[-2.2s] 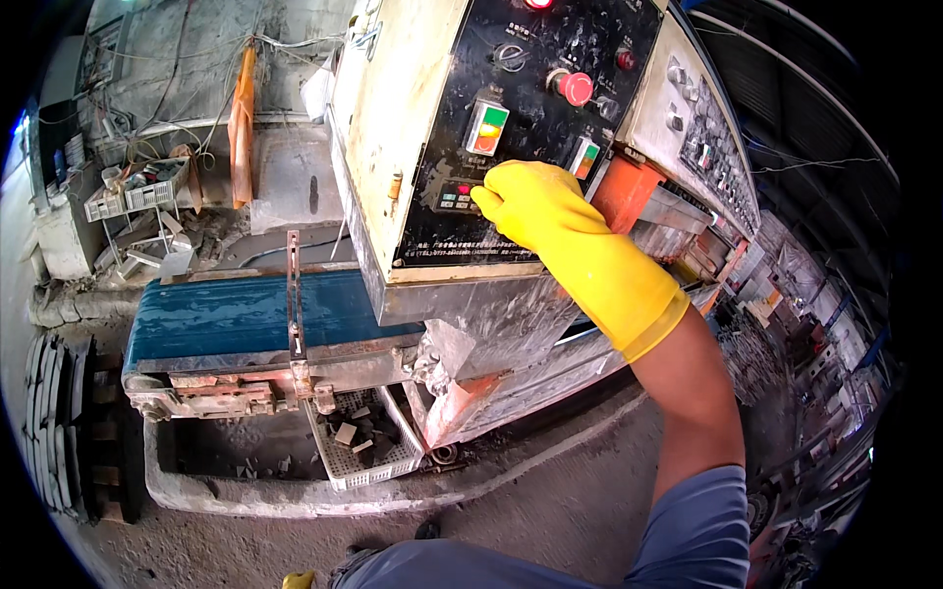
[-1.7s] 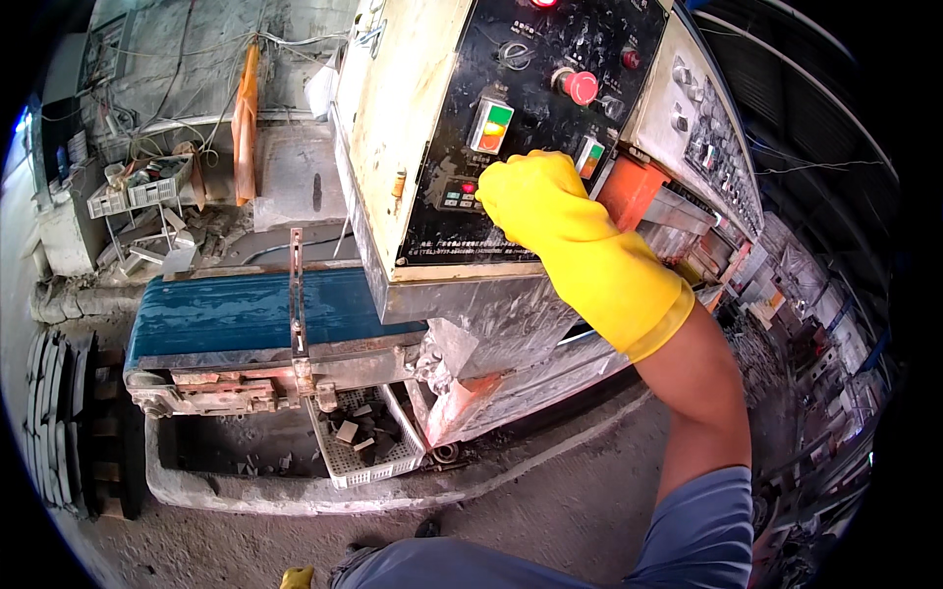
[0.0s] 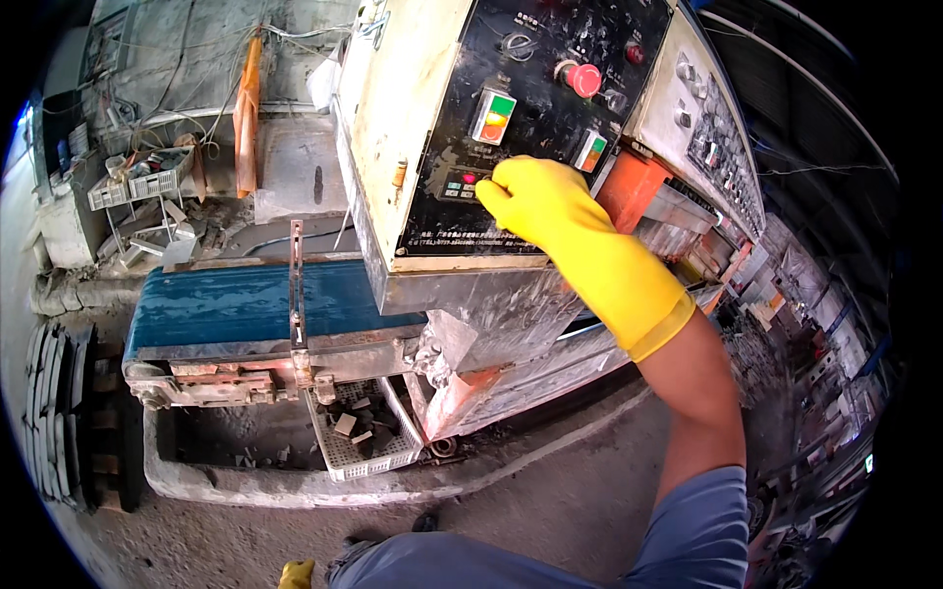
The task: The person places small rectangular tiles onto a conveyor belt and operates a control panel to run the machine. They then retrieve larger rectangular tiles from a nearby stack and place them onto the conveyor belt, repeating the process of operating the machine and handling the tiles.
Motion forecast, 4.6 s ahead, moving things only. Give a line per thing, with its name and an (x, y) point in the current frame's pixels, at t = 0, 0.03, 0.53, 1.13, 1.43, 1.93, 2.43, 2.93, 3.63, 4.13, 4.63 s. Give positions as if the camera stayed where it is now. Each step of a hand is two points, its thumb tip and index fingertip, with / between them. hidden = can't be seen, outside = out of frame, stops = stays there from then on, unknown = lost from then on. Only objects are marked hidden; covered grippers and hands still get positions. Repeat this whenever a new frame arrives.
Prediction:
left hand: (311, 550)/(302, 551) (312, 549)/(303, 551) (311, 548)/(302, 550) (310, 526)/(300, 527) (340, 504)/(326, 504) (460, 500)/(444, 503) (566, 419)/(554, 422) (691, 335)/(687, 326) (694, 302)/(695, 289) (709, 297)/(711, 286) (721, 303)/(718, 296)
right hand: (485, 189)/(497, 205) (480, 184)/(493, 210) (483, 173)/(484, 204) (487, 302)/(484, 310) (519, 507)/(529, 505) (588, 568)/(580, 575) (637, 529)/(636, 532) (683, 473)/(681, 475) (718, 423)/(717, 426) (733, 396)/(734, 399) (731, 326)/(730, 326)

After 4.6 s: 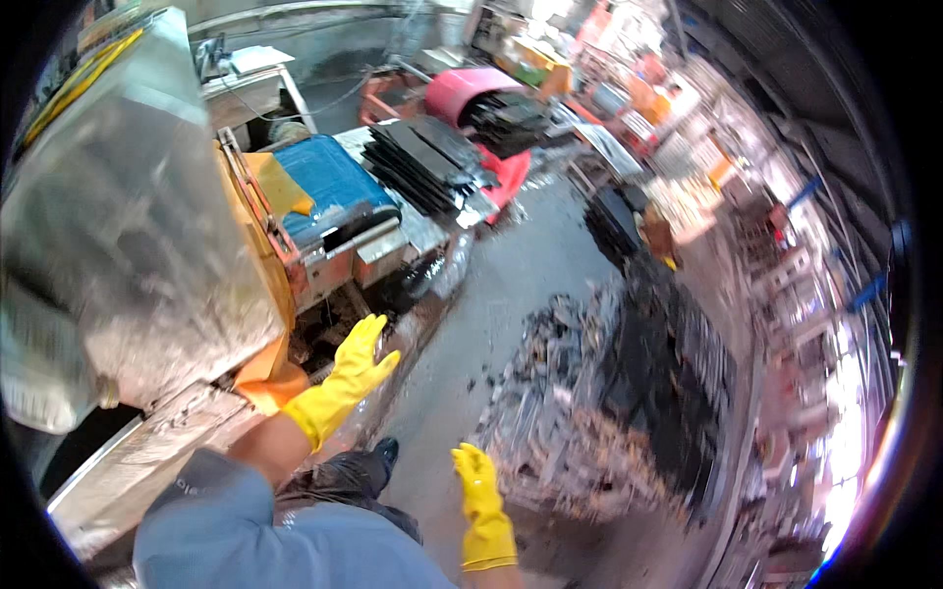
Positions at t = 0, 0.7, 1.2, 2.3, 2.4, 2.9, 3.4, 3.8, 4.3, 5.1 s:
white marble-patterned rectangular tile: (259, 59) (259, 59) (247, 70) (250, 62) (260, 59) (343, 111) (396, 318) (395, 503) outside hidden
white rectangular tile: hidden hidden hidden (245, 69) (257, 64) (335, 128) (400, 324) (395, 494) outside hidden
left hand: (396, 357)/(381, 318) (244, 204)/(211, 196) (252, 204)/(220, 198) (253, 208)/(220, 201) (253, 208)/(218, 205) (284, 156)/(262, 163) (391, 353)/(418, 353) (405, 503)/(415, 481) outside unknown
right hand: (457, 457)/(461, 447) (356, 168)/(349, 176) (255, 81)/(271, 73) (263, 62)/(264, 69) (274, 58)/(272, 68) (375, 134)/(364, 137) (420, 345)/(424, 339) (432, 511)/(416, 505) outside unknown

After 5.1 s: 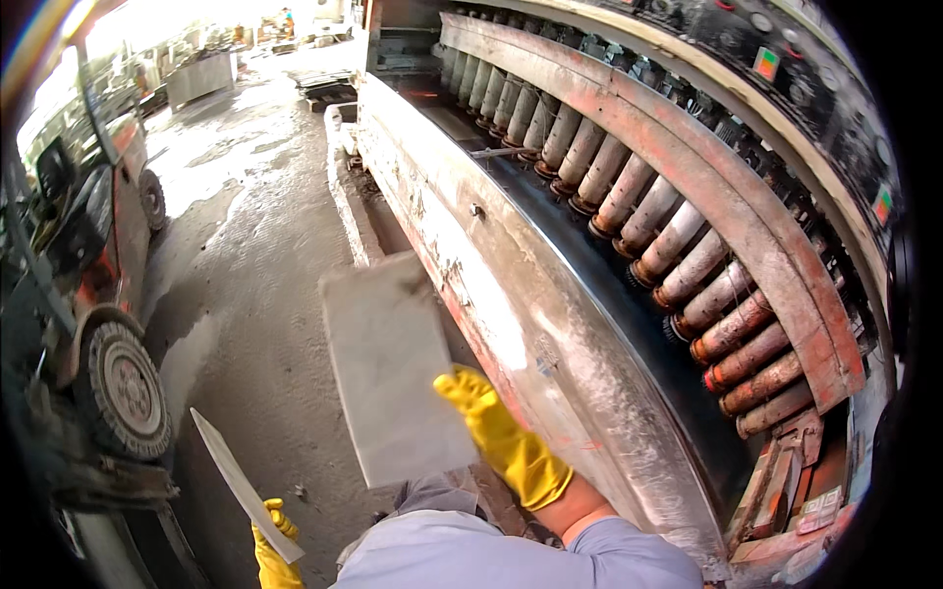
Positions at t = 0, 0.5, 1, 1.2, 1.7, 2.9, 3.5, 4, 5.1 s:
white marble-patterned rectangular tile: (243, 483) (225, 300) (276, 161) (326, 110) (398, 105) (342, 99) (341, 100) (346, 100) (405, 94)
white rectangular tile: (392, 368) (406, 172) (441, 120) (465, 131) (490, 160) (485, 141) (482, 138) (479, 139) (480, 146)
left hand: (253, 510)/(273, 500) (233, 339)/(247, 327) (273, 182)/(282, 185) (319, 113)/(321, 129) (378, 92)/(370, 93) (341, 86)/(340, 86) (339, 87)/(338, 87) (345, 87)/(342, 87) (395, 83)/(388, 90)
right hand: (431, 382)/(418, 380) (419, 172)/(406, 181) (454, 122)/(450, 132) (478, 136)/(475, 147) (504, 172)/(508, 180) (486, 163)/(505, 159) (480, 157)/(501, 153) (478, 154)/(499, 153) (488, 161)/(505, 160)

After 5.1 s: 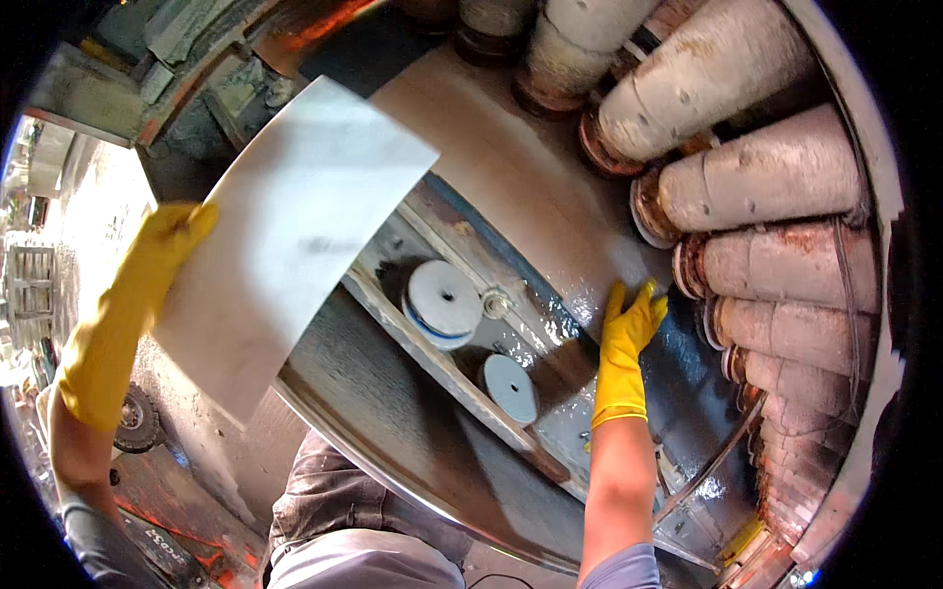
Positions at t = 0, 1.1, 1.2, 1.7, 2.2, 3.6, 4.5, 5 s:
white marble-patterned rectangular tile: (287, 236) (380, 74) (383, 78) (373, 80) (373, 83) (375, 64) stops
white rectangular tile: (611, 287) (625, 294) (626, 298) (625, 298) (627, 307) (616, 310) stops
left hand: (214, 216)/(219, 230) (376, 61)/(370, 30) (378, 65)/(371, 31) (388, 54)/(383, 21) (392, 66)/(391, 37) (270, 281)/(274, 243) (62, 181)/(58, 161) unknown
right hand: (617, 286)/(655, 279) (635, 304)/(660, 296) (635, 308)/(660, 302) (634, 306)/(660, 300) (624, 301)/(658, 295) (524, 517)/(552, 503) unknown

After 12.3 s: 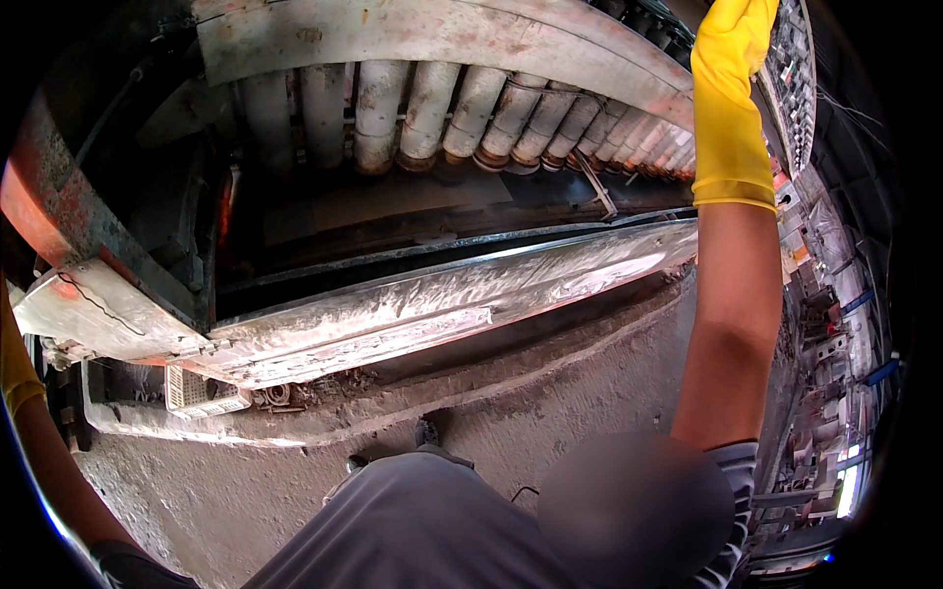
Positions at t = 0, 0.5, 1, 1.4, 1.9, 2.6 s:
right hand: outside outside outside (505, 125)/(499, 102) (39, 323)/(52, 323) unknown

